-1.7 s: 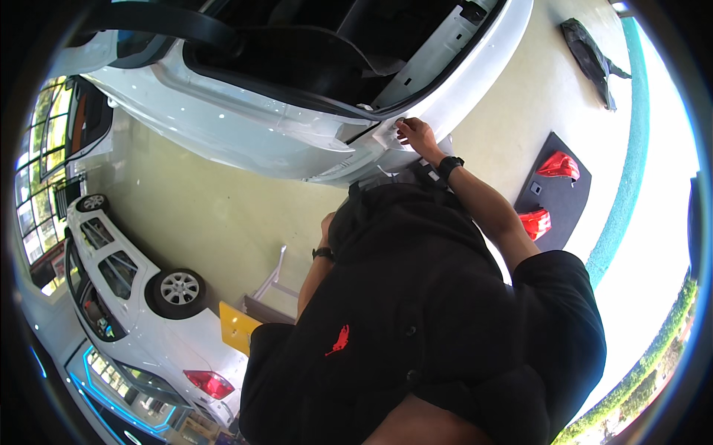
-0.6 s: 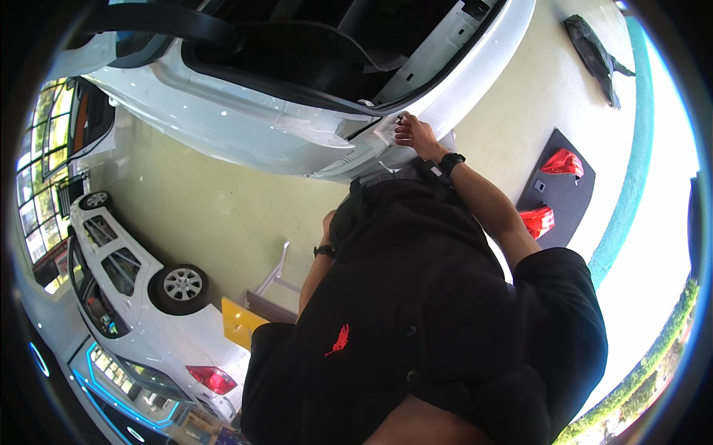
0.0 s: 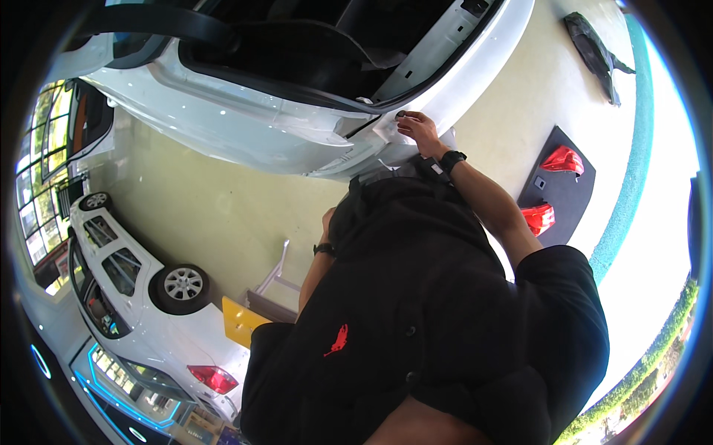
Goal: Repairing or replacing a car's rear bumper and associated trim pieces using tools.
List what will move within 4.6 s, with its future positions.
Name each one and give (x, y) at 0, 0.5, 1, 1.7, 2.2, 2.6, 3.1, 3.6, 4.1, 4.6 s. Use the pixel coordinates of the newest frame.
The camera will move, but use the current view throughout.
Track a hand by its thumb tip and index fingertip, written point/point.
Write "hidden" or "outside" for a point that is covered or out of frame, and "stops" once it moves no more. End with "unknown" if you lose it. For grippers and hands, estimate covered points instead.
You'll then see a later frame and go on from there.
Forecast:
right hand: (404, 115)/(404, 112) (403, 112)/(402, 112) (399, 116)/(402, 113) (402, 113)/(400, 116) (400, 115)/(398, 121) stops

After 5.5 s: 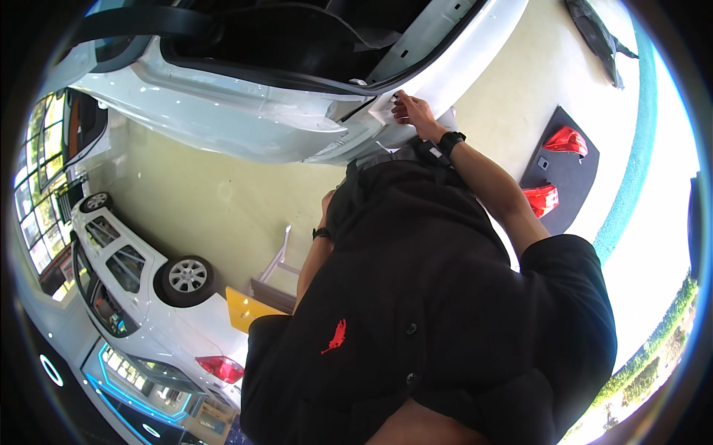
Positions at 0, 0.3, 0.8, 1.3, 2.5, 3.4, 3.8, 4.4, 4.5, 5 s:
left hand: (341, 186)/(346, 190) (340, 188)/(344, 192) (342, 187)/(347, 190) (349, 190)/(353, 193) (351, 223)/(351, 220) (331, 193)/(336, 191) (347, 201)/(352, 200) (352, 207)/(357, 209) (353, 205)/(357, 207) (353, 201)/(357, 204)
right hand: (401, 90)/(397, 102) (399, 91)/(395, 103) (399, 92)/(395, 104) (396, 94)/(398, 96) (387, 98)/(385, 95) (389, 100)/(389, 98) (391, 98)/(388, 94) stops

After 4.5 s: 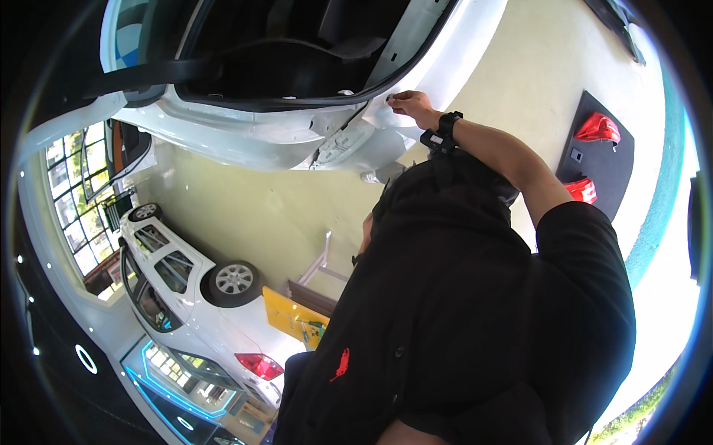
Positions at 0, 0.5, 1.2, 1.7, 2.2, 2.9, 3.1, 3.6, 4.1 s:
left hand: (378, 208)/(383, 211) (377, 204)/(382, 207) (380, 201)/(384, 205) stops

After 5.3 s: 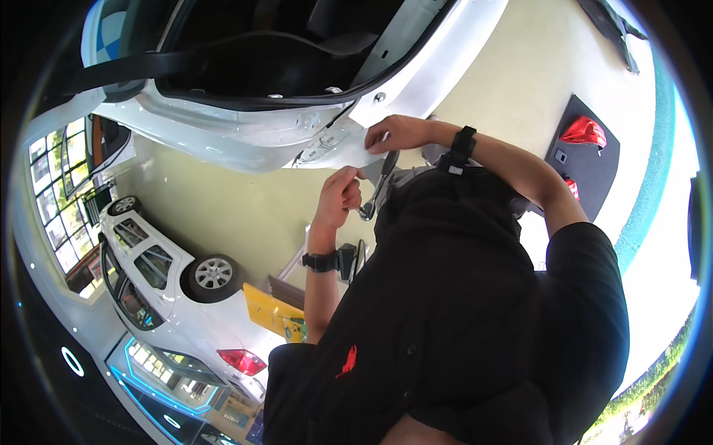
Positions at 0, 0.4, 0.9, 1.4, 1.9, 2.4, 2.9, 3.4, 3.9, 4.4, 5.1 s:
ratchet wrench with socket extension: (379, 187) (395, 159) (426, 126) (445, 130) (440, 116) (431, 120) (434, 115) (435, 117) (439, 113) (433, 115) (433, 114)
left hand: (351, 170)/(360, 177) (355, 123)/(362, 126) (395, 120)/(406, 117) (408, 117)/(420, 114) (399, 113)/(407, 108) (399, 112)/(403, 111) (399, 107)/(405, 108) (398, 104)/(404, 105) (400, 100)/(410, 103) (394, 107)/(404, 109) (395, 103)/(401, 106)
right hand: (379, 141)/(377, 142) (390, 171)/(411, 164) (410, 138)/(428, 137) (426, 151)/(433, 136) (427, 139)/(428, 122) (423, 136)/(426, 127) (428, 133)/(430, 122) (435, 121)/(444, 103) (452, 101)/(453, 92) (445, 110)/(442, 98) (444, 108)/(442, 92)

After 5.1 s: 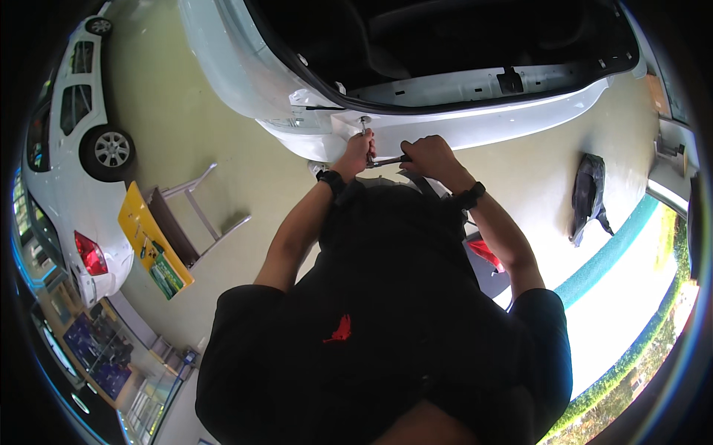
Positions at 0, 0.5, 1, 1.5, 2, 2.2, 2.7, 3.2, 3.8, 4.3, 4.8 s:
left hand: (372, 128)/(374, 134) (375, 132)/(374, 138) (380, 138)/(377, 144) (383, 137)/(379, 142) (376, 141)/(374, 145) (382, 137)/(379, 143) (375, 142)/(373, 147) (379, 142)/(376, 142) (380, 152)/(379, 143) (384, 149)/(388, 143) (380, 154)/(383, 144)
right hand: (406, 165)/(415, 152) (418, 155)/(422, 152) stops

